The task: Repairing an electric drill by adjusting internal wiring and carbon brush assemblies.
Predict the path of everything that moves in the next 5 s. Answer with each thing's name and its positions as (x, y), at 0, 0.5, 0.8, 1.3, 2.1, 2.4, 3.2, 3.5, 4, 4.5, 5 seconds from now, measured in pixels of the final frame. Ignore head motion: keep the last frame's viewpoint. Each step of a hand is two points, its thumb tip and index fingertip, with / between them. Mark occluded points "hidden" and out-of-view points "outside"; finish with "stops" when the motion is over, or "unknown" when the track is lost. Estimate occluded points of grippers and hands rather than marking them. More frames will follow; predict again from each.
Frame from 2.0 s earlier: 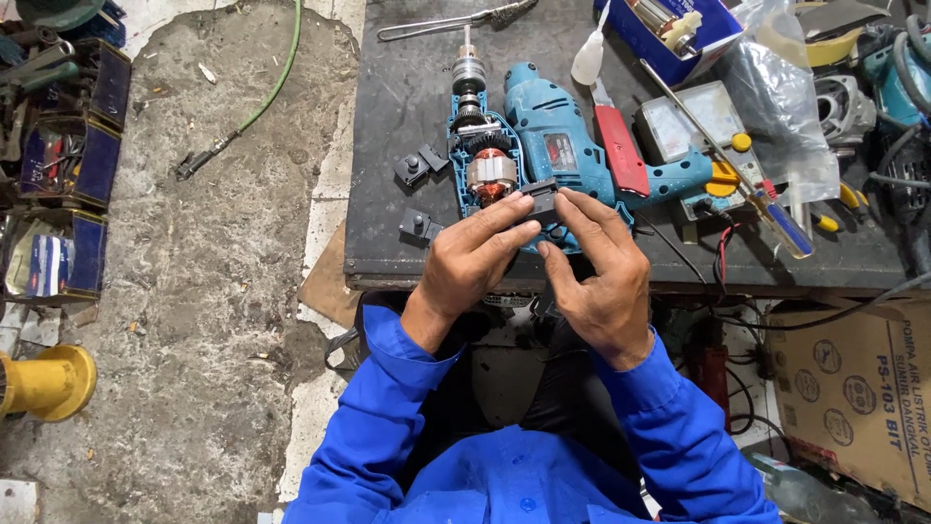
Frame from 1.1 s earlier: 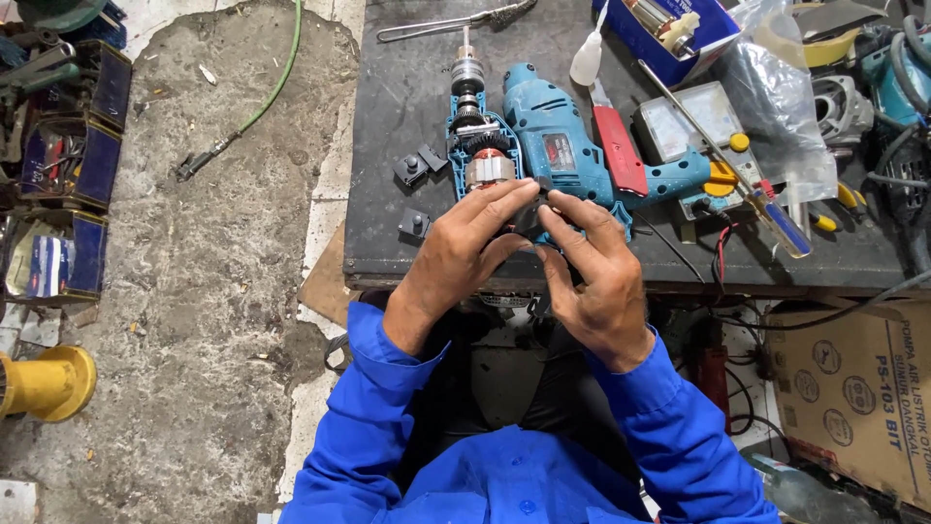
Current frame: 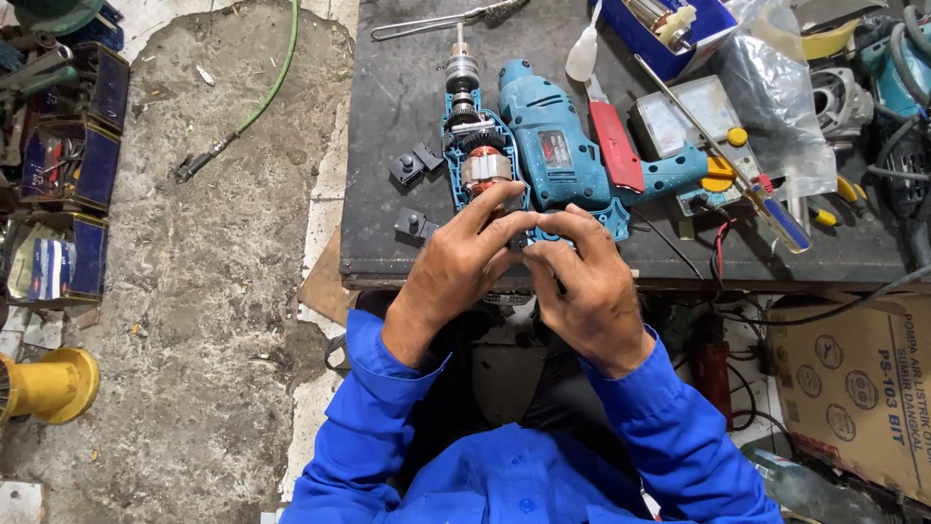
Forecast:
long screwdriver with blue handle: (723, 154) (723, 154) (723, 158) (788, 187) (729, 265) (718, 259) (715, 262) (717, 256) (711, 237) (708, 231) (702, 224)
left hand: (526, 247)/(541, 214) (505, 242)/(527, 236) (509, 245)/(521, 239) (522, 253)/(510, 237) (524, 255)/(505, 234) (520, 252)/(504, 235) (518, 251)/(503, 234) stops
right hand: (533, 251)/(531, 251) (777, 230)/(820, 206) (772, 244)/(799, 219) (847, 265)/(869, 242) (878, 270)/(861, 255) (868, 262)/(846, 247) (863, 277)/(851, 254) (864, 258)/(856, 221) (873, 225)/(877, 173) (872, 219)/(863, 166) (857, 210)/(837, 174)

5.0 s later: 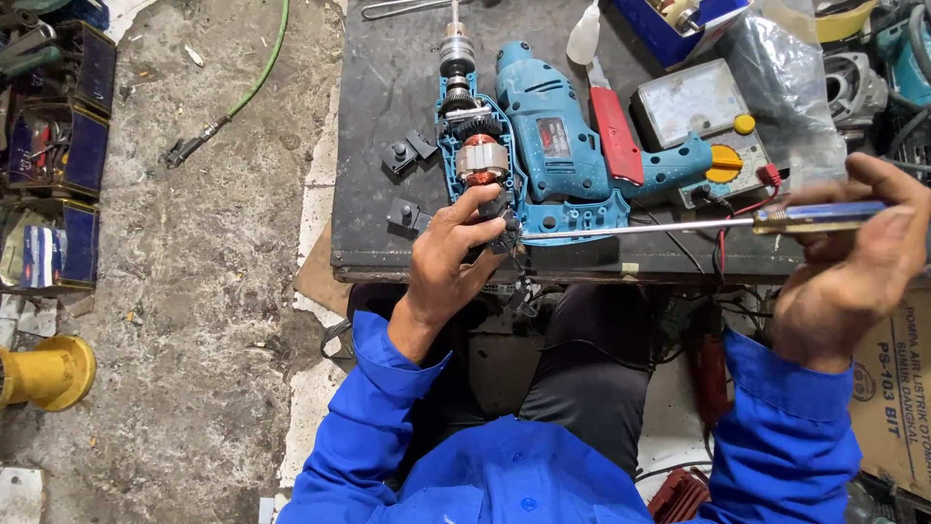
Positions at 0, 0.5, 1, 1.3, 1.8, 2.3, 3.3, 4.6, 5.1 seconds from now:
right hand: (872, 209)/(851, 168) (863, 199)/(845, 173) (836, 180)/(828, 182) (814, 203)/(828, 174) (826, 205)/(831, 173) (842, 192)/(829, 175) (811, 201)/(829, 175) (815, 202)/(825, 169) (827, 187)/(817, 178)

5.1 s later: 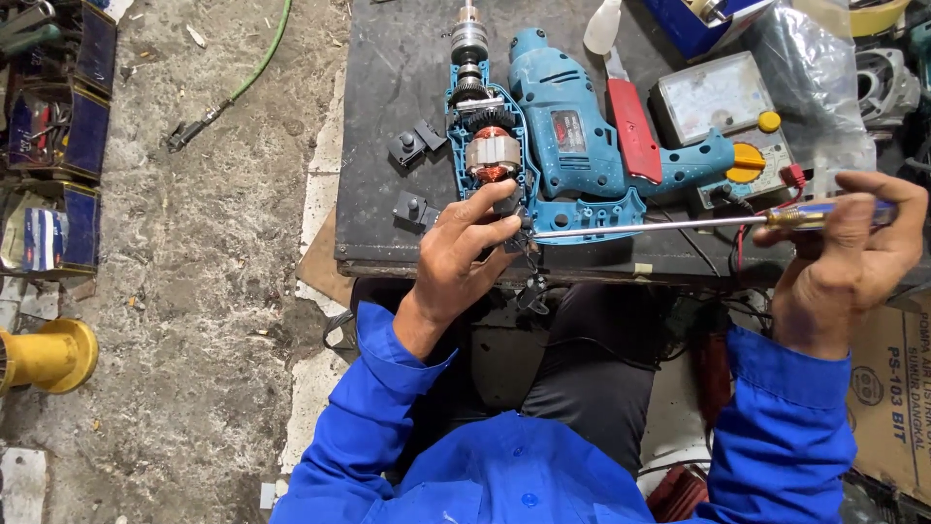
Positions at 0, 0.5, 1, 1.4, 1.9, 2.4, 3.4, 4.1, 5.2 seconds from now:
right hand: (864, 192)/(850, 181) (840, 187)/(844, 178) (845, 192)/(852, 177) (851, 213)/(859, 173) (845, 191)/(856, 185) (845, 198)/(860, 178) (833, 206)/(856, 181) (822, 201)/(835, 192) (836, 208)/(838, 197)

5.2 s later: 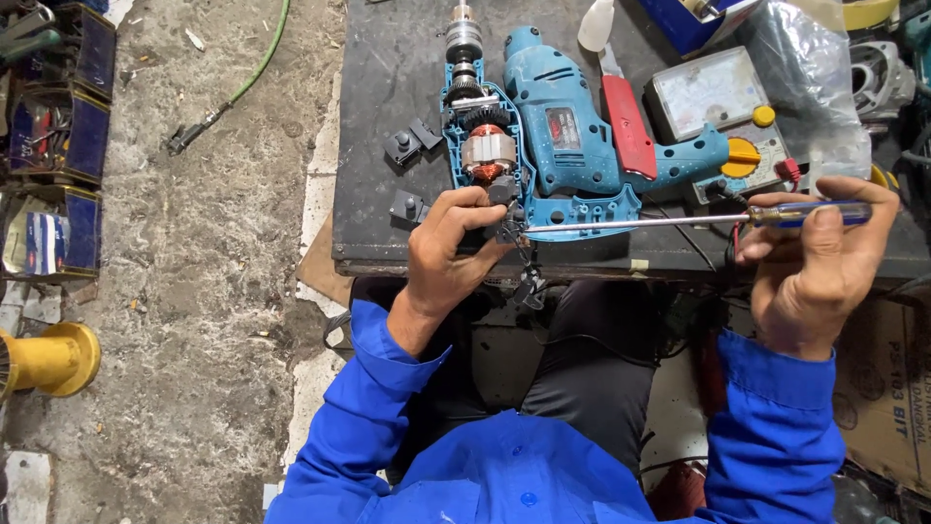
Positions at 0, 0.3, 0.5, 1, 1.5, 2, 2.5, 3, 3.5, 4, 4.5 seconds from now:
black drill trigger switch: (506, 211) (505, 211) (506, 211) (506, 212) (508, 211) (506, 212) (507, 212) (507, 211) (509, 211) (528, 215) (541, 217)
long screwdriver with blue handle: (698, 220) (699, 220) (698, 220) (702, 218) (703, 217) (700, 219) (700, 218) (704, 218) (705, 224) (809, 183) (688, 143)
left hand: (517, 236)/(498, 211) (517, 236)/(497, 213) (517, 235)/(497, 213) (515, 236)/(497, 213) (514, 235)/(496, 213) (517, 236)/(497, 212) (515, 235)/(497, 213) (516, 236)/(497, 212) (516, 234)/(500, 210) (522, 238)/(523, 216) (533, 243)/(517, 244)
right hand: (827, 202)/(830, 191) (825, 198)/(828, 199) (823, 196)/(824, 202) (856, 203)/(838, 181) (830, 199)/(845, 184) (828, 195)/(836, 187) (830, 191)/(835, 185) (838, 200)/(859, 178) (834, 204)/(851, 194) outside/(905, 225) (727, 208)/(731, 200)

